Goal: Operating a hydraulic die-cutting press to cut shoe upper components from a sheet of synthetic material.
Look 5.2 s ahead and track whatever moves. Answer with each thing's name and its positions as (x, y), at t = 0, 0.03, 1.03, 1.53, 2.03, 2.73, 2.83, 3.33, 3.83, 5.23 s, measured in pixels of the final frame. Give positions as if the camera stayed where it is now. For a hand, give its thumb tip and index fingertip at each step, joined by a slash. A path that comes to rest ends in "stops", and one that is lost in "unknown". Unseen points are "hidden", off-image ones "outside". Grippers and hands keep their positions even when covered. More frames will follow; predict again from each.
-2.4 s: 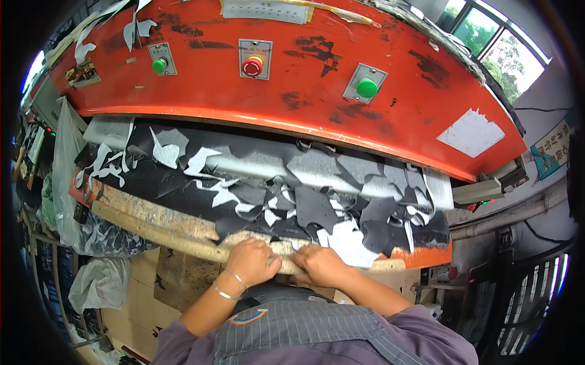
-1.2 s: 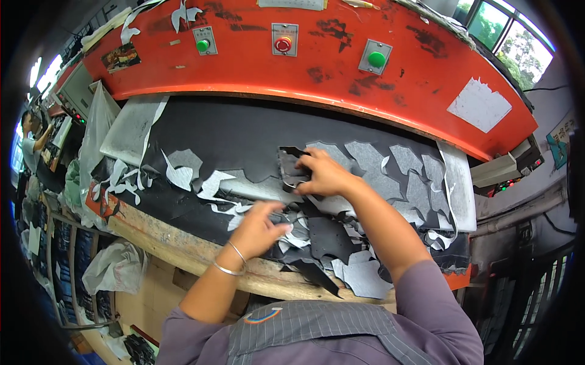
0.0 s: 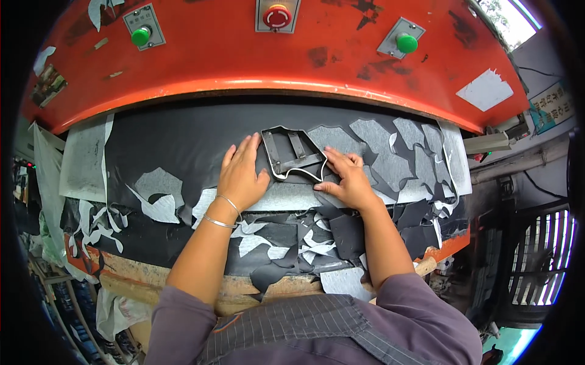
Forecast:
metal cutting die: (293, 153) (294, 155) (295, 174) (296, 188) (282, 170) (253, 189) (225, 185) (214, 195) stops
sliding press table with wooden handle bar: (261, 269) (261, 269) (261, 269) (256, 266) (245, 272) (245, 272) (245, 272) (245, 272) (245, 272) (221, 278)
left hand: (261, 172)/(253, 135) (261, 172)/(253, 135) (235, 306)/(229, 303) (271, 319)/(266, 313) (274, 186)/(249, 150) (325, 270)/(324, 267) (331, 285)/(329, 272) (216, 192)/(196, 159) (217, 200)/(197, 166) (224, 322)/(218, 319)
right hand: (317, 191)/(326, 154) (318, 191)/(326, 155) (299, 309)/(299, 284) (299, 323)/(296, 308) (298, 187)/(291, 153) (277, 195)/(282, 159) (244, 188)/(251, 157) (254, 195)/(269, 151) (260, 201)/(271, 160) (266, 334)/(259, 318)

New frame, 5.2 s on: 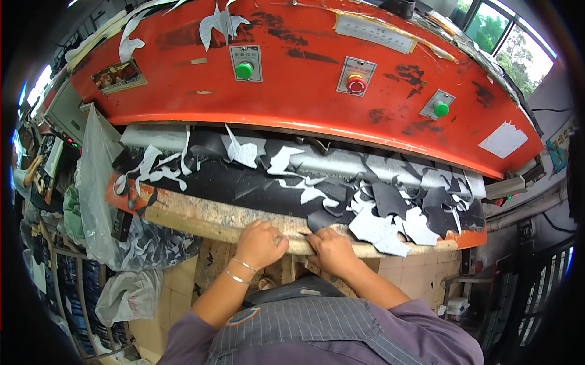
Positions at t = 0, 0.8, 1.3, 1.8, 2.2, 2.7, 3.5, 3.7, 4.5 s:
metal cutting die: (315, 144) (316, 140) (292, 138) (272, 129) (276, 126) (278, 129) hidden hidden (276, 140)
left hand: (285, 239)/(278, 238) (285, 190)/(289, 155) (301, 197)/(298, 195) (249, 148)/(246, 129) (255, 142)/(257, 124) (255, 143)/(258, 125) (258, 79)/(254, 86) (255, 159)/(244, 170) (272, 223)/(268, 220)
right hand: (312, 259)/(311, 242) (325, 170)/(328, 148) (292, 158)/(303, 147) (276, 161)/(299, 124) (280, 161)/(304, 121) (283, 160)/(303, 127) (469, 97)/(486, 105) (419, 134)/(435, 129) (286, 239)/(294, 226)

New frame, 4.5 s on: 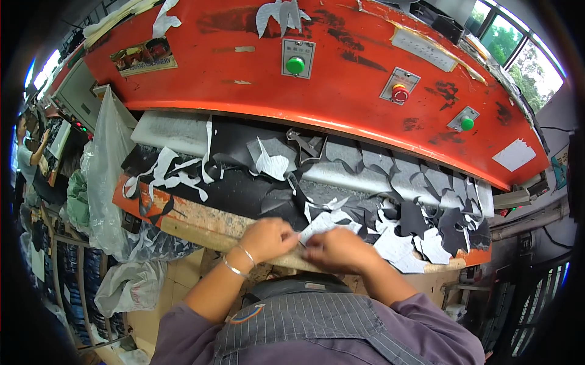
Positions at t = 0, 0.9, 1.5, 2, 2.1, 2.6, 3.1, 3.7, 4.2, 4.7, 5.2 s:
metal cutting die: (306, 146) (301, 175) (267, 125) (276, 119) (277, 121) (278, 120) hidden hidden hidden (256, 131) (264, 129)
sliding press table with wooden handle bar: (292, 224) (281, 226) (281, 226) (281, 226) (281, 226) (281, 226) (281, 226) (281, 226) (280, 225) (271, 230) (264, 240)
left hand: (294, 236)/(288, 233) (294, 197)/(289, 180) (251, 147)/(241, 127) (261, 132)/(250, 122) (261, 132)/(250, 123) (261, 133)/(250, 121) (342, 97)/(333, 105) (310, 121)/(298, 123) (239, 247)/(232, 248) (241, 235)/(234, 239) (215, 223)/(215, 215)
right hand: (309, 255)/(316, 242) (305, 202)/(304, 189) (290, 136)/(278, 129) (301, 124)/(299, 109) (302, 126)/(301, 111) (304, 128)/(302, 111) (489, 127)/(499, 137) (479, 125)/(495, 132) (296, 287)/(301, 257) (302, 276)/(302, 255) (273, 143)/(266, 117)

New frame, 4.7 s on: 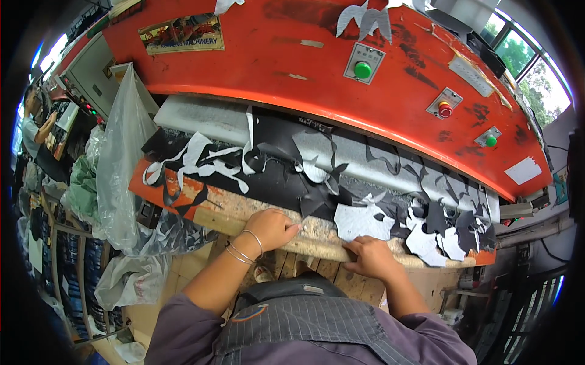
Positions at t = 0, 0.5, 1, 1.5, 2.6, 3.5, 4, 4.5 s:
metal cutting die: (314, 124) (317, 121) (335, 183) (364, 153) (276, 108) (276, 107) hidden hidden
left hand: (294, 226)/(285, 229) (269, 215)/(266, 205) (332, 185)/(335, 153) (284, 144)/(281, 123) (252, 116)/(253, 94) (248, 112)/(248, 92) (417, 128)/(403, 133) (277, 234)/(268, 237)
right hand: (349, 264)/(350, 245) (326, 136)/(318, 108) (330, 188)/(331, 183) (356, 164)/(370, 152) (289, 137)/(300, 105) (289, 135)/(311, 110) (516, 164)/(517, 173) (496, 178)/(500, 169)

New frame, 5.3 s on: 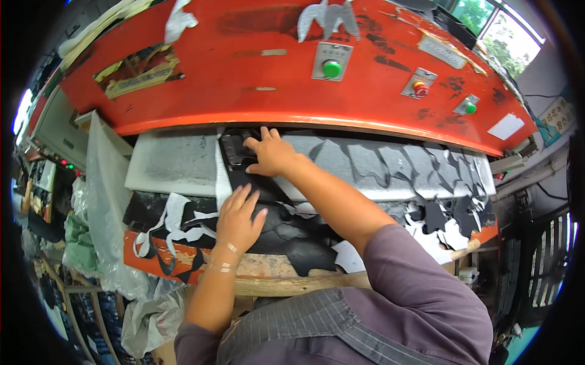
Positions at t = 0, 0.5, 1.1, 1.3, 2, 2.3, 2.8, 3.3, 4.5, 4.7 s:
metal cutting die: (239, 149) (259, 150) (261, 200) (325, 174) (389, 161) stops
bunch of black and white cut pieces: hidden hidden hidden (313, 258) (390, 255) (426, 210) (460, 201) (452, 201) (470, 221) (464, 222)
small stack of black cut pieces: hidden hidden hidden (295, 218) (310, 235) (287, 235) (317, 225) (348, 241) (411, 231) (338, 240)
left hand: (262, 218)/(256, 202) (254, 189)/(246, 178) (256, 219)/(267, 208) (292, 222)/(285, 221) (313, 235)/(299, 217) (293, 236)/(262, 217) (316, 252)/(296, 244) (338, 250)/(343, 228) (409, 242)/(398, 229) (337, 258)/(323, 252)
right hand: (250, 173)/(249, 146) (271, 162)/(273, 140) (268, 226)/(267, 214) (326, 204)/(328, 188) (411, 253)/(404, 246) (429, 213)/(432, 201) (463, 195)/(460, 196) (447, 195)/(455, 188) (469, 221)/(472, 209) (465, 221)/(467, 213)

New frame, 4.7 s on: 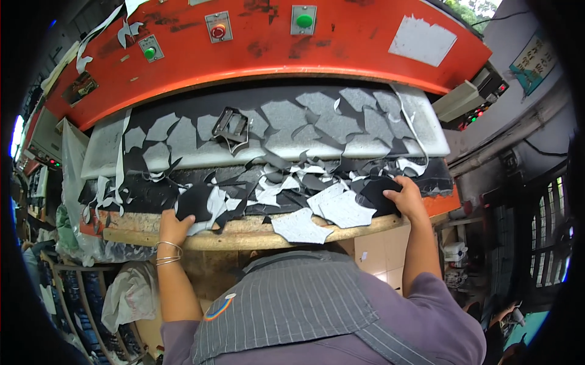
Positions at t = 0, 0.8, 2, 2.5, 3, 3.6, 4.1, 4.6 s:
black synthetic sheet: (261, 119) (261, 119) (261, 119) (261, 119) (261, 119) (261, 119) (264, 119) (269, 129)
bunch of black and white cut pieces: (378, 194) (341, 199) (389, 184) (245, 207) (196, 295) outside hidden hidden
small stack of black cut pieces: (197, 205) (155, 195) (196, 196) hidden hidden hidden hidden hidden
left hand: (191, 221)/(182, 215) (158, 211)/(155, 200) (189, 208)/(179, 197) (215, 214)/(232, 198) (193, 311)/(184, 299) outside (137, 217)/(139, 214) (167, 128)/(161, 134)
right hand: (386, 195)/(392, 184) (340, 202)/(346, 183) (395, 181)/(391, 169) (256, 211)/(256, 193) (213, 184)/(215, 159) (297, 147)/(274, 129) (333, 124)/(349, 112) (323, 110)/(337, 111)

